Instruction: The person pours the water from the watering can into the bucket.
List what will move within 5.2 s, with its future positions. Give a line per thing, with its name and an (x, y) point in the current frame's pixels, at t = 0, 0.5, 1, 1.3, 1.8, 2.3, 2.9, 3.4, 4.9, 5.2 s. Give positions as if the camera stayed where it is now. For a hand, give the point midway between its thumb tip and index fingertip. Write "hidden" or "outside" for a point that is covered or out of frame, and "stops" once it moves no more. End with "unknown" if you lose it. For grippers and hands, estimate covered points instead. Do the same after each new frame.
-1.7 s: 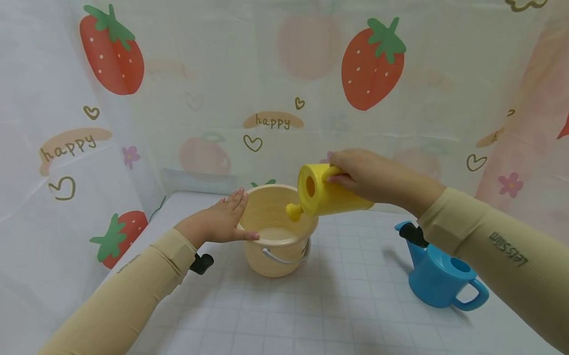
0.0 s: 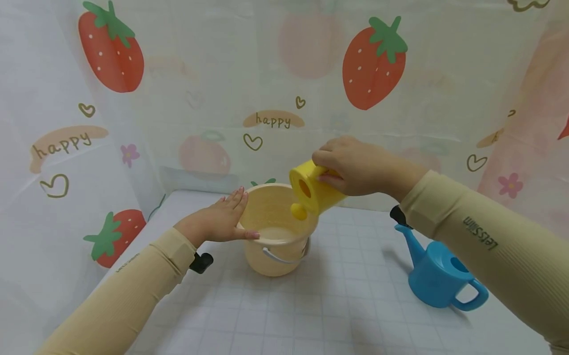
yellow watering can: (319, 190) (317, 189) (317, 189) (318, 190) (319, 191) (319, 191) (319, 190) (326, 185) (348, 195) (352, 197)
right hand: (315, 180) (314, 180) (314, 182) (315, 184) (316, 184) (316, 184) (318, 183) (327, 178) (365, 183) (374, 186)

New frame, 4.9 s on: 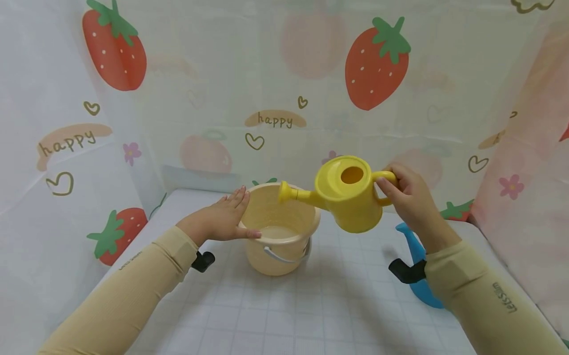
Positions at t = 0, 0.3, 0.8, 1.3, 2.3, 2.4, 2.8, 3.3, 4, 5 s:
yellow watering can: (350, 195) (354, 197) (364, 201) (374, 205) (368, 227) (367, 229) (364, 238) (361, 243) stops
right hand: (368, 182) (377, 186) (388, 193) (396, 202) (383, 230) (382, 232) (377, 238) (373, 241) (371, 241) (387, 229)

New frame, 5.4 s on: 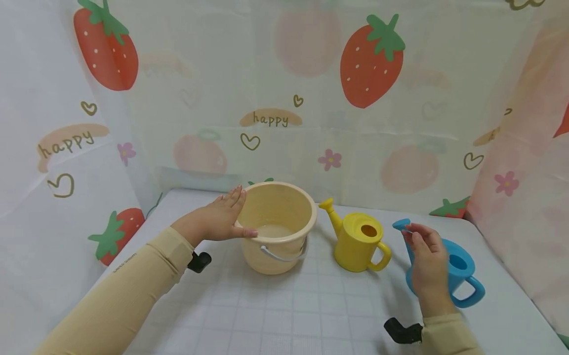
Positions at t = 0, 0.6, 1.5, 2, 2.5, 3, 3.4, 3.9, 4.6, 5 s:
blue watering can: (453, 272) (453, 272) (453, 272) (453, 272) (439, 273) (436, 272) (435, 272) (442, 268) (444, 250) (446, 243)
right hand: (402, 225) (431, 229) (471, 253) (465, 265) (456, 272) (451, 280) (451, 282) (458, 276) (461, 262) (465, 254)

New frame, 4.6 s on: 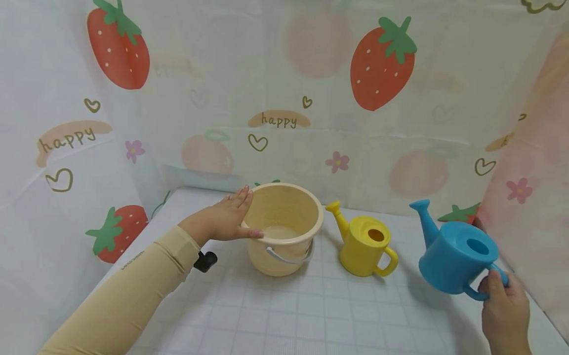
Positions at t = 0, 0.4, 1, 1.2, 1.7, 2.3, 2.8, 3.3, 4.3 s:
blue watering can: (456, 257) (460, 251) (455, 232) (446, 225) (420, 212) (391, 202) (375, 203) (370, 203) (366, 204)
right hand: (471, 269) (475, 261) (473, 240) (463, 232) (437, 217) (411, 204) (397, 199) (389, 195) (384, 193)

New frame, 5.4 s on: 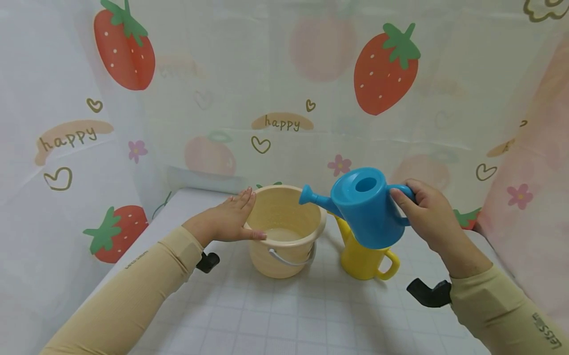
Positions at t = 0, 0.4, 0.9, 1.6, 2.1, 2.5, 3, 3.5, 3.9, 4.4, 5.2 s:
right hand: (384, 196) (384, 196) (381, 196) (378, 194) (377, 194) (374, 193) (373, 192) (373, 192) stops

